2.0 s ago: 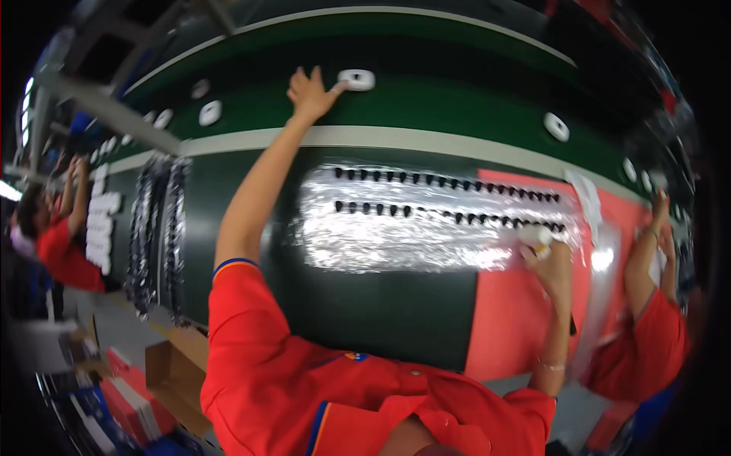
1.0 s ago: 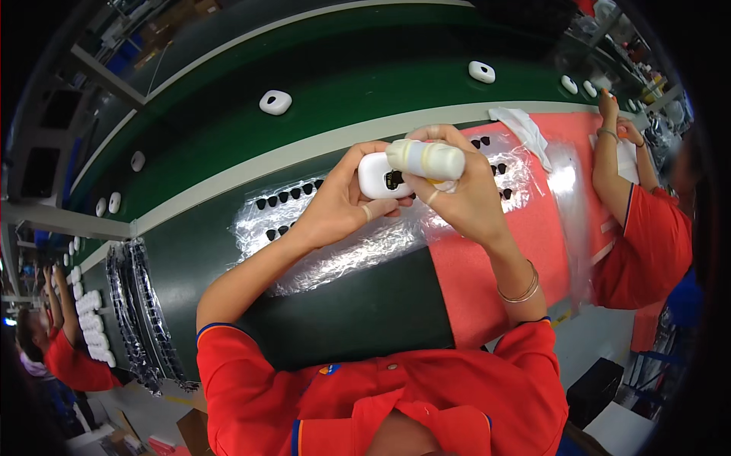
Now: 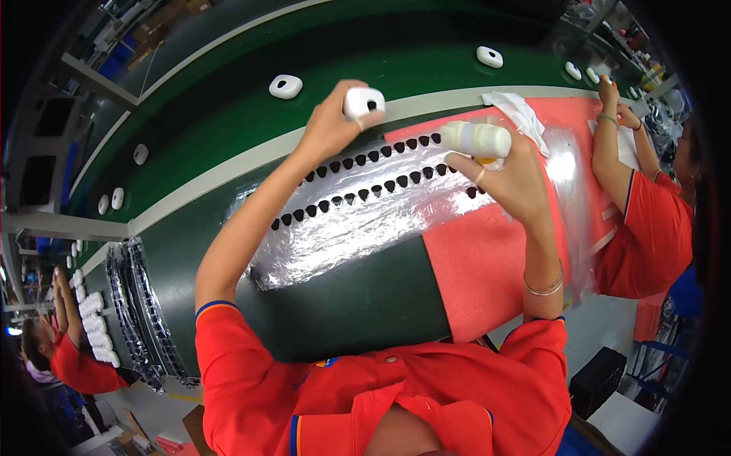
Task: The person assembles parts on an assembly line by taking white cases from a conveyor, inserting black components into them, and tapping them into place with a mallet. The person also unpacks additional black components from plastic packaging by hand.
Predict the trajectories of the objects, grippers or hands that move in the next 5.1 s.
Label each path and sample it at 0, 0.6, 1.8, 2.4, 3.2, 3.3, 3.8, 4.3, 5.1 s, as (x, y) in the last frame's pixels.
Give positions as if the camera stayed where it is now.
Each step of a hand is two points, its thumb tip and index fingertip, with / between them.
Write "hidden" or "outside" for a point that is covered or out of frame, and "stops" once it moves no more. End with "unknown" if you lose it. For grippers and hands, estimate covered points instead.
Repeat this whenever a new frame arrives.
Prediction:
white-headed mallet with black handle: (477, 141) (477, 172) (447, 177) (427, 142) (424, 148) (430, 142) (494, 143) (482, 171) (414, 136)
white case: (364, 104) (434, 58) stops
white case: (140, 154) (140, 154) (189, 146) (381, 162) (386, 165) (383, 162) (360, 137) (285, 97) (285, 97)
white case: (118, 198) (118, 198) (118, 198) (118, 198) (118, 198) (118, 198) (118, 198) (118, 198) (254, 137)
left hand: (382, 116)/(362, 91) (328, 141)/(318, 111) (203, 135)/(189, 137) (401, 190)/(389, 135) (410, 186)/(405, 143) (404, 181)/(398, 141) (376, 156)/(360, 126) (269, 106)/(251, 93) (276, 149)/(259, 117)
right hand: (450, 161)/(463, 139) (474, 186)/(475, 173) (440, 195)/(441, 185) (407, 161)/(410, 137) (411, 173)/(419, 144) (415, 161)/(431, 126) (473, 162)/(480, 136) (472, 189)/(479, 172) (388, 161)/(390, 137)

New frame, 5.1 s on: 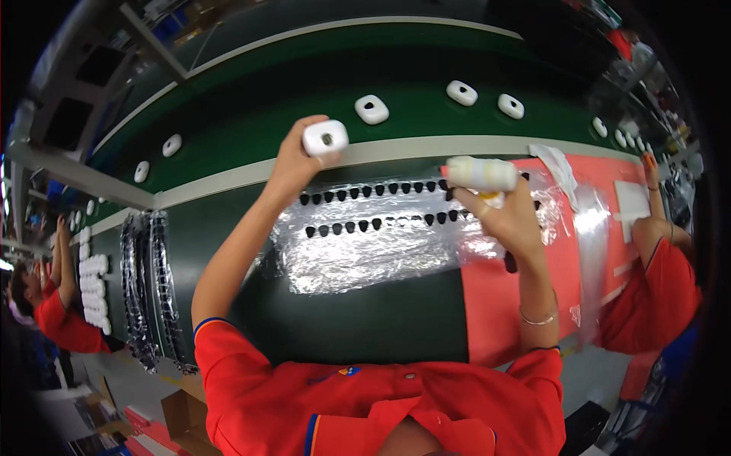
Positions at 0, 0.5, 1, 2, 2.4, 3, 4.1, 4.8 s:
white-headed mallet with black handle: (483, 177) (459, 187) (435, 198) (551, 213) (518, 189) (460, 181) (529, 185) (565, 205)
white case: (326, 139) (426, 195) (408, 193) (360, 105) stops
white case: (171, 145) (171, 145) (171, 145) (171, 145) (210, 125) (439, 187) (347, 120) (362, 110)
left hand: (340, 157)/(328, 121) (441, 221)/(440, 175) (430, 216)/(431, 177) (251, 119)/(220, 109) (229, 130)/(210, 120) (448, 216)/(439, 166) (353, 125)/(338, 111) (212, 133)/(175, 134)
right hand: (457, 194)/(460, 172) (448, 204)/(455, 177) (431, 222)/(433, 190) (538, 223)/(541, 216) (502, 199)/(503, 183) (449, 196)/(448, 175) (507, 199)/(516, 187) (554, 214)/(557, 209)

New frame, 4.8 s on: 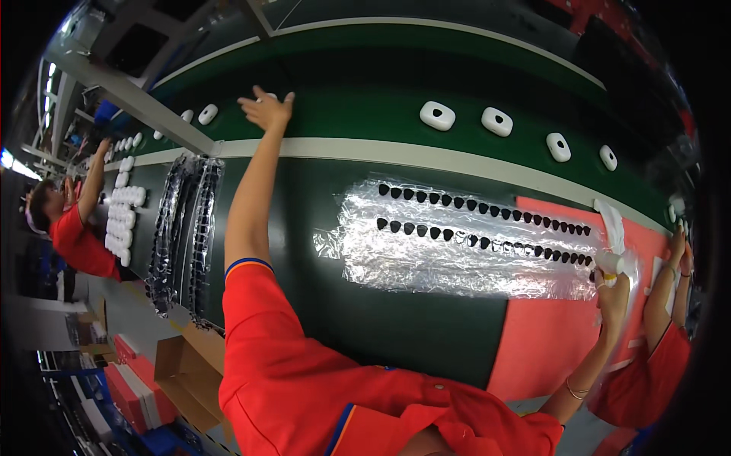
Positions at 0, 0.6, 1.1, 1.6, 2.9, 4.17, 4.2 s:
white-headed mallet with black handle: (610, 267) (537, 215) (532, 214) (567, 213) (537, 228) (556, 217) (551, 214)
white case: (270, 98) (483, 205) (497, 215) (457, 146) (538, 144) stops
left hand: (292, 95)/(253, 86) (488, 237)/(499, 191) (511, 243)/(517, 204) (470, 160)/(466, 131) (529, 195)/(540, 189) (361, 266)/(366, 254) (337, 274)/(344, 258)
right hand: (599, 272)/(602, 268) (518, 224)/(527, 200) (522, 229)/(541, 200) (576, 211)/(545, 206) (556, 204)/(521, 223) (565, 197)/(536, 209) (567, 200)/(537, 212)

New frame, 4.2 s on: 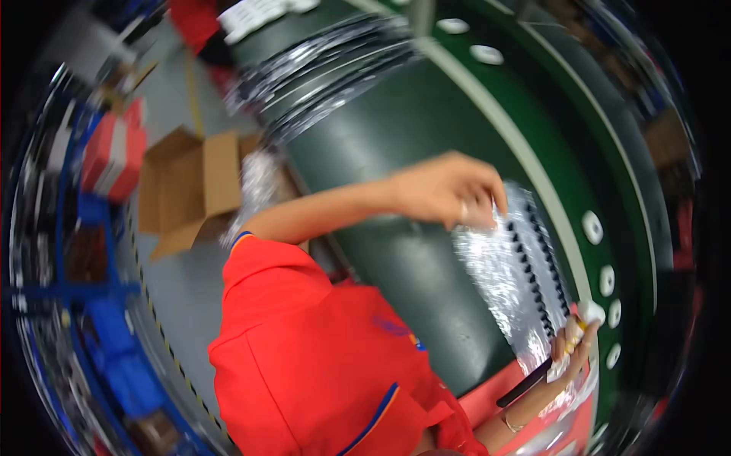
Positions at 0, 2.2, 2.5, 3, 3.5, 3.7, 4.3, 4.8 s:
white-headed mallet with black handle: (584, 320) (570, 327) (596, 375) (532, 248) (547, 262) (579, 278) (590, 274) (585, 273)
white case: (487, 55) (487, 55) (487, 55) (487, 55) (487, 55) (528, 102) (604, 276) (613, 275)
clear plastic sheet of black components: (520, 285) (534, 316) (530, 329) (527, 320) stops
left hand: (491, 224)/(495, 218) (468, 241)/(497, 232) (475, 263)/(501, 256) (472, 266)/(489, 250) (497, 218)/(511, 206) (522, 121)/(520, 89) (555, 281)/(579, 255) (562, 281)/(580, 258)
right hand: (598, 322)/(578, 311) (552, 339)/(578, 327) (581, 369)/(592, 370) (513, 257)/(527, 259) (534, 275)/(538, 266) (562, 285)/(567, 276) (577, 277)/(588, 268) (570, 278)/(587, 268)

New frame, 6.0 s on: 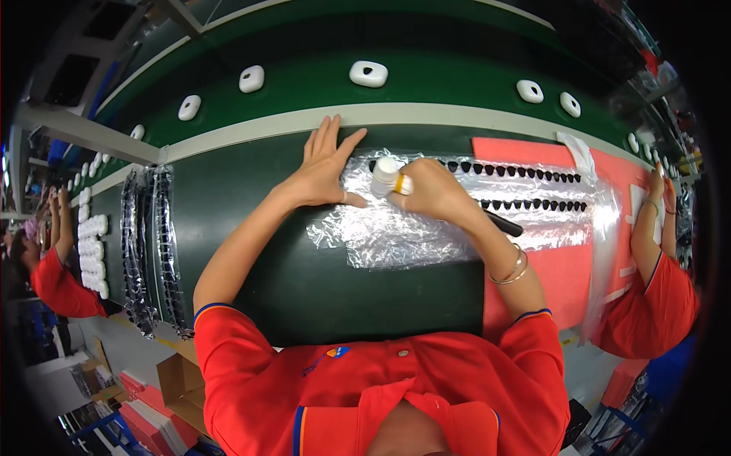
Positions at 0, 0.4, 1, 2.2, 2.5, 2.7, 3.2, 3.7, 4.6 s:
white-headed mallet with black handle: (389, 177) (433, 147) (461, 119) (444, 129) (423, 148) (423, 157) (415, 168) (454, 125) (443, 129)
white case: (251, 79) (259, 77) (409, 138) (407, 146) (397, 154) (366, 97) (431, 76) stops
white case: (190, 107) (190, 107) (190, 107) (190, 107) (190, 107) (190, 107) (244, 85) (413, 134) (406, 137)
left hand: (361, 203)/(362, 130) (278, 76)/(241, 69) (421, 164)/(404, 114) (422, 168)/(417, 129) (416, 170)/(411, 135) (381, 109)/(365, 86) (271, 80)/(234, 75) (407, 161)/(405, 112) (414, 158)/(410, 124)
right hand: (396, 197)/(405, 182) (430, 171)/(429, 154) (443, 146)/(439, 140) (434, 152)/(445, 114) (416, 165)/(425, 136) (411, 175)/(426, 152) (418, 192)/(420, 177) (433, 149)/(438, 126) (429, 159)/(431, 129)

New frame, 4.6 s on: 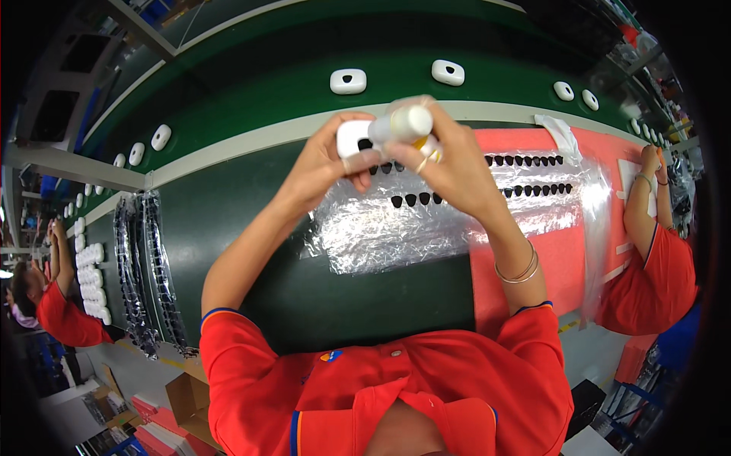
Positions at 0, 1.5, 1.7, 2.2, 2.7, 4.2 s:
white-headed mallet with black handle: (405, 127) (417, 152) (430, 142) (428, 148) (407, 153) (438, 139)
white case: (359, 140) (331, 83) stops
white case: (161, 137) (207, 114) (333, 130) (410, 164) (385, 159) (317, 84)
white case: (136, 153) (136, 153) (136, 153) (136, 153) (136, 153) (390, 155)
left hand: (381, 159)/(376, 126) (221, 120)/(203, 106) (343, 150)/(333, 110) (421, 193)/(418, 146) (404, 178)/(402, 144) (394, 181)/(392, 132)
right hand: (394, 158)/(394, 128) (409, 178)/(414, 159) (412, 167)/(415, 148) (418, 173)/(427, 140) (406, 177)/(409, 143) (422, 162)/(423, 141)

